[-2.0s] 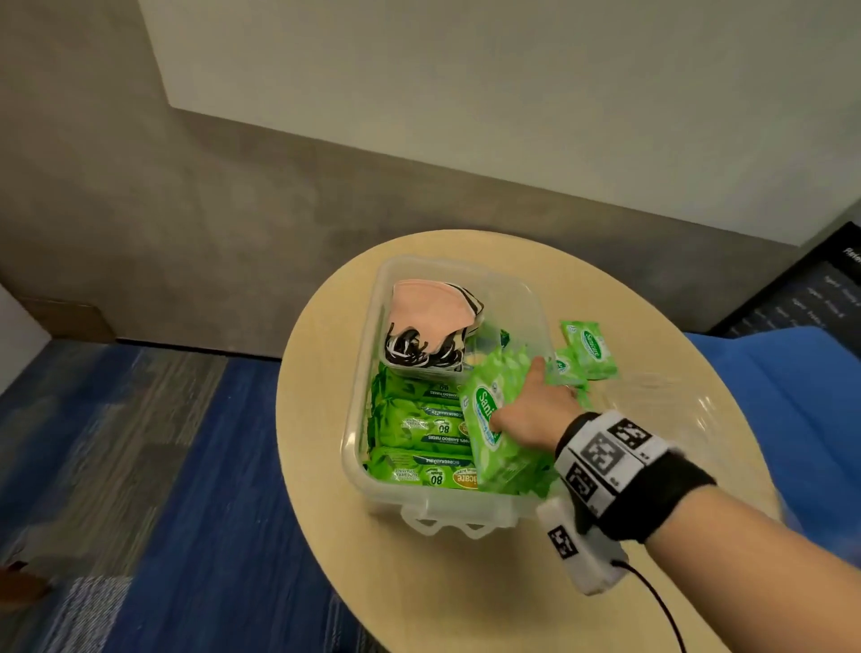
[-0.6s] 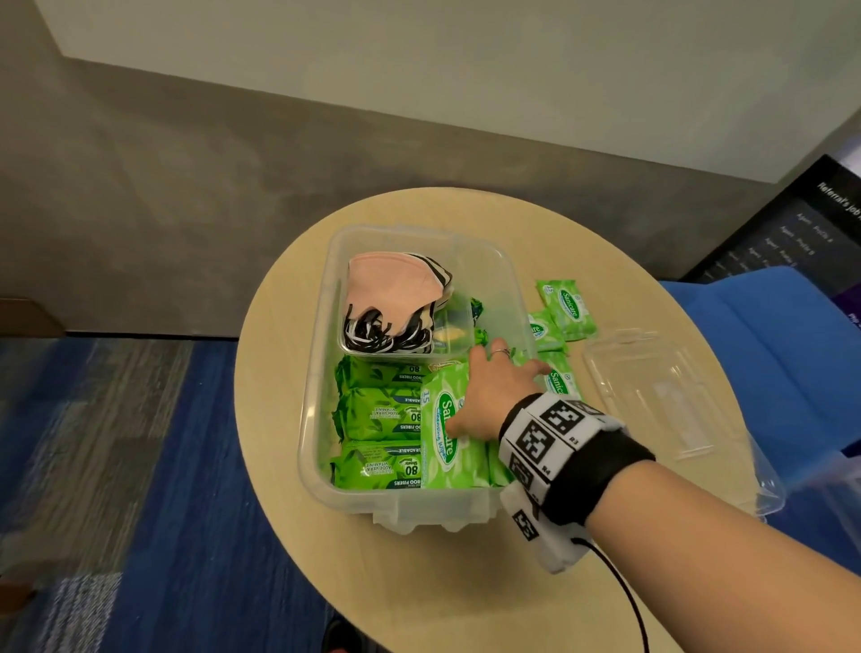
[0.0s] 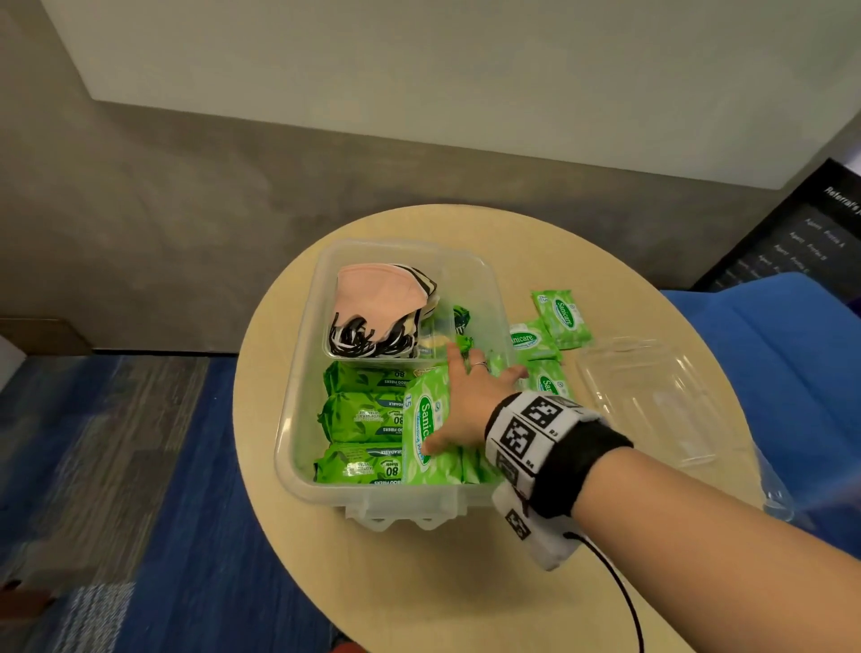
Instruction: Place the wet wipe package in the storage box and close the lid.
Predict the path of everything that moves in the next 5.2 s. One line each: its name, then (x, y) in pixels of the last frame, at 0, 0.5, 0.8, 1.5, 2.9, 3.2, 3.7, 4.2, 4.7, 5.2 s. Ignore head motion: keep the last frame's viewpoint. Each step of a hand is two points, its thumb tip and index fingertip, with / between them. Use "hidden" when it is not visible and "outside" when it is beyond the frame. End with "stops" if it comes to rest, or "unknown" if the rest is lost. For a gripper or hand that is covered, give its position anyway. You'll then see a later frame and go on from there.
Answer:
second bunch of green wet wipe packs: (546, 378) (546, 378) (546, 378) (546, 402) (583, 395) (574, 392) (551, 401) (532, 400) (557, 401) (587, 402)
green Sanicare wipe pack: (529, 339) (529, 339) (529, 339) (529, 339) (529, 339) (529, 339) (516, 346) (582, 362) (568, 422) (575, 428)

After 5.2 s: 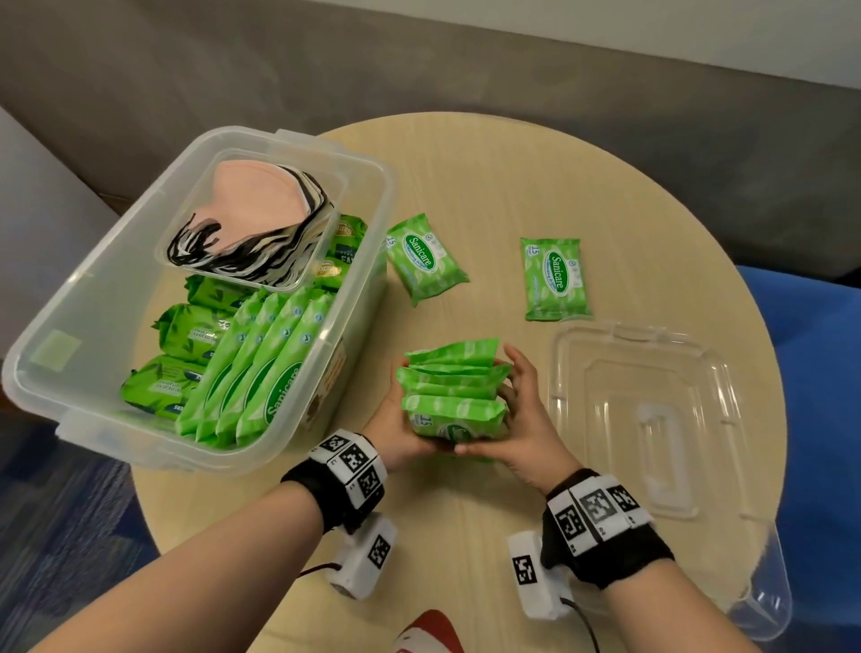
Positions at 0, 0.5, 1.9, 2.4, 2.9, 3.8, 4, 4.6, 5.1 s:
second bunch of green wet wipe packs: (455, 388) (452, 403) hidden hidden hidden hidden hidden (156, 340) (156, 340)
green Sanicare wipe pack: (455, 416) (451, 435) hidden hidden hidden hidden hidden hidden hidden
left hand: (470, 440)/(430, 388) (453, 457)/(421, 372) unknown
right hand: (456, 460)/(492, 357) (446, 469)/(476, 368) unknown

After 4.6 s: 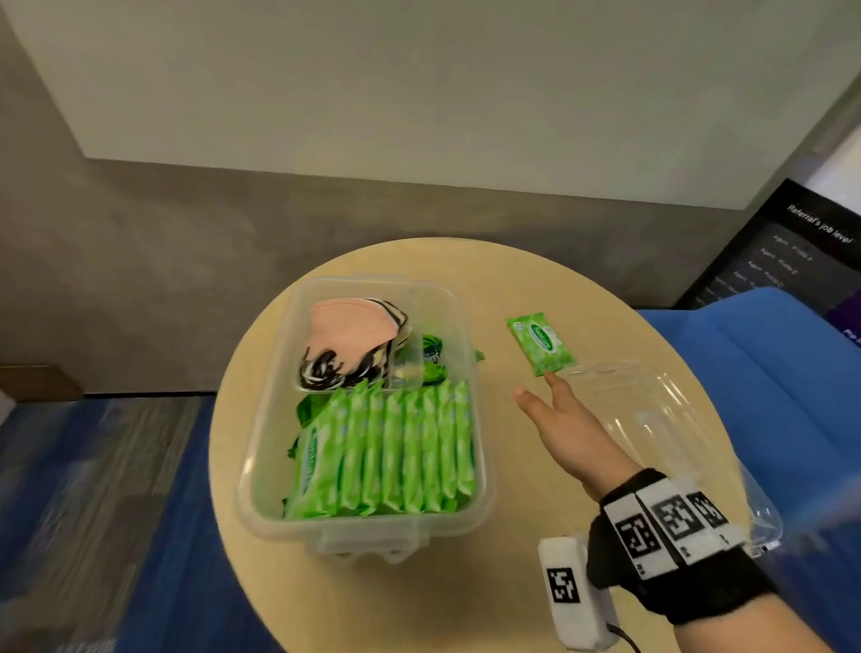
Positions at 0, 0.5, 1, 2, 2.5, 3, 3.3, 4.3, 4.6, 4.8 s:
green Sanicare wipe pack: hidden (475, 340) (462, 332) (505, 339) (534, 318) (315, 378) (324, 408) (316, 429) (314, 433) (313, 435)
green Sanicare wipe pack: (541, 342) (541, 342) (540, 339) (553, 314) (582, 299) (463, 313) (444, 333) stops

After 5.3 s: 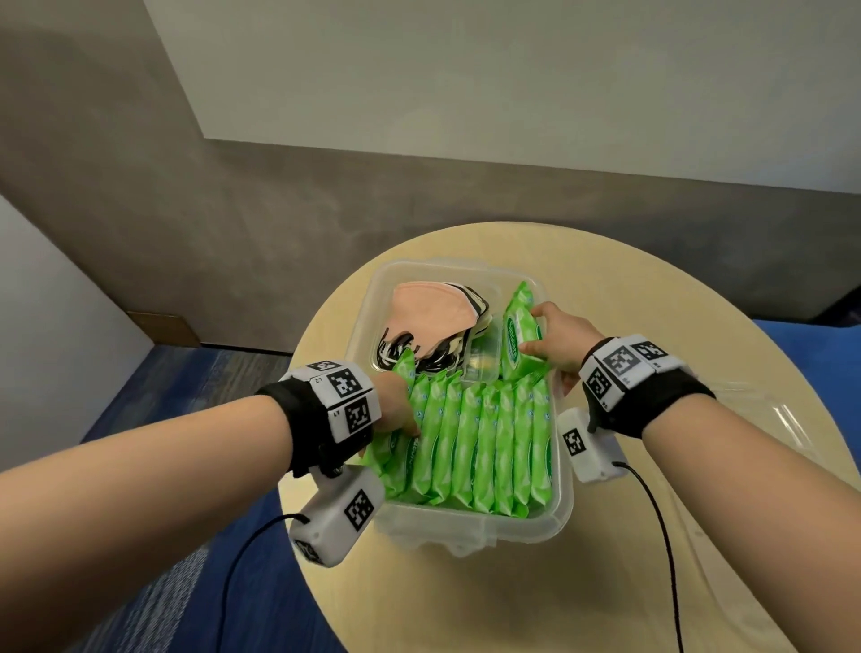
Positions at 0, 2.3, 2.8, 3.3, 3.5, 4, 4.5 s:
green Sanicare wipe pack: (393, 417) (544, 357) stops
green Sanicare wipe pack: (521, 334) hidden (642, 290) stops
clear plastic lid with handle: (753, 471) (693, 271) (604, 368) (595, 373) (594, 359) (590, 341) (596, 340)
clear plastic storage box: (457, 404) (457, 404) (457, 404) (457, 404) (457, 404) (457, 404) (604, 354)
right hand: (520, 345)/(534, 311) outside/(855, 267) (764, 361)/(713, 314) (696, 373)/(711, 336) (690, 356)/(685, 340) (673, 325)/(684, 290) (651, 444)/(683, 427)

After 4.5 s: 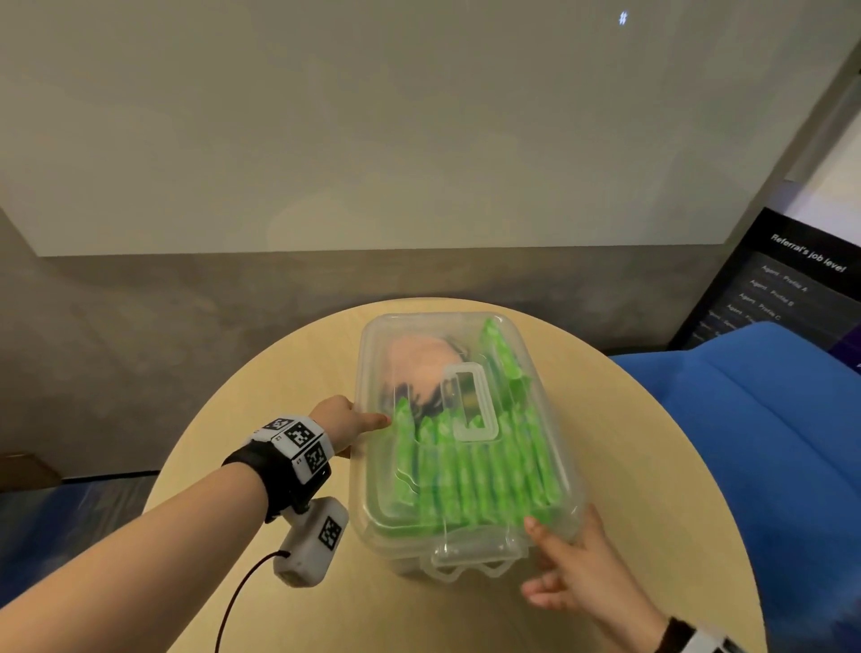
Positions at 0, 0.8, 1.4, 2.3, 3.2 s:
first bunch of green wet wipe packs: (518, 464) (529, 433) (526, 375) (522, 365) (522, 365)
second bunch of green wet wipe packs: (444, 471) (482, 476) (530, 424) (524, 410) (524, 410)
green Sanicare wipe pack: (404, 455) (452, 494) (529, 448) (522, 435) (522, 435)
green Sanicare wipe pack: (502, 357) (420, 352) (408, 354) (397, 354) (397, 354)
clear plastic lid with handle: (460, 424) (440, 434) (475, 408) (476, 407) (460, 402)
clear plastic storage box: (460, 444) (442, 458) (476, 438) (483, 434) (465, 431)
left hand: (388, 416)/(364, 420) (388, 467)/(405, 494) (363, 439)/(332, 428) (358, 439)/(329, 406) (346, 438)/(316, 411)
right hand: (518, 531)/(552, 498) (522, 495)/(568, 448) (584, 423)/(582, 379) (563, 409)/(579, 404) (558, 388)/(579, 366)

